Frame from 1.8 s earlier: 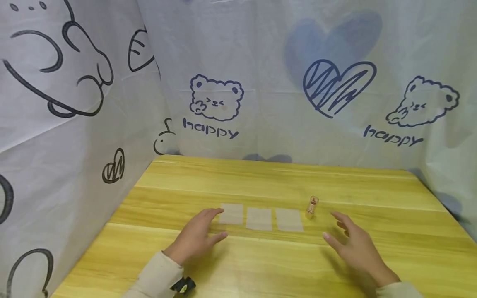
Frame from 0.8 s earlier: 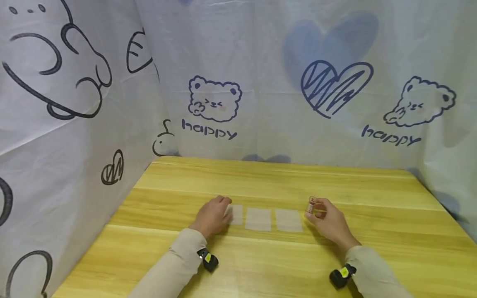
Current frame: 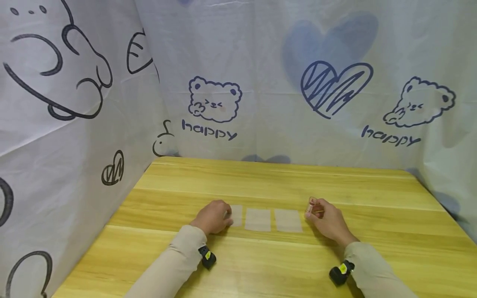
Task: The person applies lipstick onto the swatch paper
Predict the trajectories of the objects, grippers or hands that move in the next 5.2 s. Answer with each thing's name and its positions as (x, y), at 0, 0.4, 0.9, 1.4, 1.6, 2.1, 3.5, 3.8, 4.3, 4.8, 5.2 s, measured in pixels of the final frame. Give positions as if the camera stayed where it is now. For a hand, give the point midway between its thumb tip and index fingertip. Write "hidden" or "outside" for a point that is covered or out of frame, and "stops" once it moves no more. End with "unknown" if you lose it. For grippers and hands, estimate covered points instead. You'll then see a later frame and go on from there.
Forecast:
red lipstick tube: (309, 211) (309, 211) (307, 210) (305, 209) (304, 208) (299, 207) (283, 215) (281, 215) (278, 216) (278, 216) (285, 215)
clear lipstick cap: (312, 203) (311, 203) (309, 201) (305, 200) (302, 200) (294, 200) (273, 211) (270, 215) (268, 215) (267, 216) (262, 215)
left hand: (231, 215) (231, 216) (231, 216) (232, 216) (233, 214) (244, 209) (267, 209) (269, 212) (266, 214) (266, 215) (259, 212)
right hand: (303, 206) (302, 207) (301, 206) (298, 204) (297, 205) (291, 205) (276, 210) (274, 210) (274, 214) (274, 215) (281, 214)

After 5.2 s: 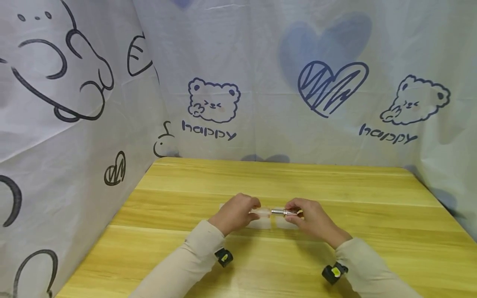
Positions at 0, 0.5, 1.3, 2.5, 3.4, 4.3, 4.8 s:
red lipstick tube: (284, 212) (286, 213) (292, 210) (291, 208) (288, 210) (280, 207) (275, 206)
clear lipstick cap: (261, 213) (260, 213) (260, 214) (263, 232) (264, 248) stops
left hand: (258, 210) (257, 210) (257, 213) (261, 232) (262, 244) (271, 209) (269, 199)

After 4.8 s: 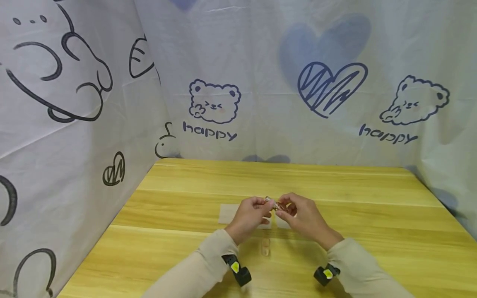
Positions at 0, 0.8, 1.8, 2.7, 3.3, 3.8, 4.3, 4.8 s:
right hand: (273, 205) (272, 203) (273, 197) (275, 194) (272, 199) stops

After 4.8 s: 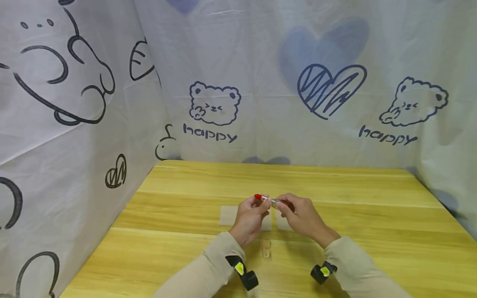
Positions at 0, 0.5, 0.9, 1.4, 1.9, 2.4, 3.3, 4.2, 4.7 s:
red lipstick tube: (271, 200) (270, 201) (267, 199) (264, 198) (260, 199) (258, 200) (252, 203) (248, 203) (245, 203)
left hand: (267, 195) (267, 195) (263, 193) (256, 194) (241, 194) (237, 194) (229, 205) (227, 214) (226, 214)
right hand: (273, 200) (271, 200) (269, 200) (265, 198) (262, 200) (258, 201) (252, 201) (247, 201) (246, 202)

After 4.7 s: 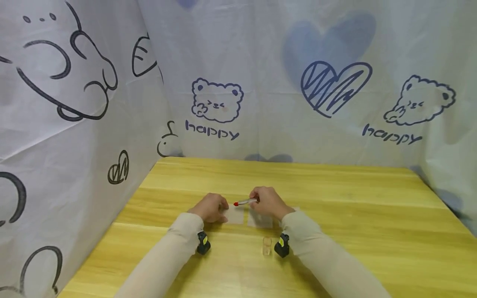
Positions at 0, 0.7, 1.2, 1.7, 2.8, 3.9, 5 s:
red lipstick tube: (247, 201) (244, 202) (242, 202) (242, 203) (242, 204) (241, 208) (240, 215)
right hand: (247, 200) (244, 199) (243, 198) (242, 199) (242, 201) (243, 205) (240, 211)

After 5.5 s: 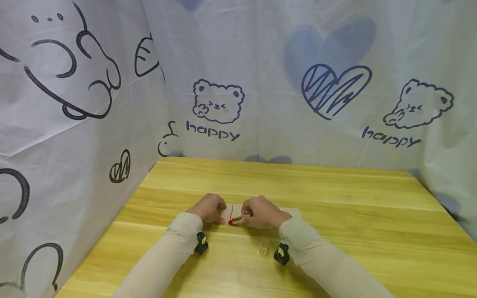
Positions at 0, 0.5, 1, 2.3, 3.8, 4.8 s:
red lipstick tube: (240, 219) (241, 217) (244, 212) (262, 204) (271, 206) (271, 207)
left hand: (226, 212) (226, 212) (226, 212) (240, 207) (252, 216) (252, 216)
right hand: (241, 215) (242, 212) (246, 208) (264, 201) (270, 202) (272, 203)

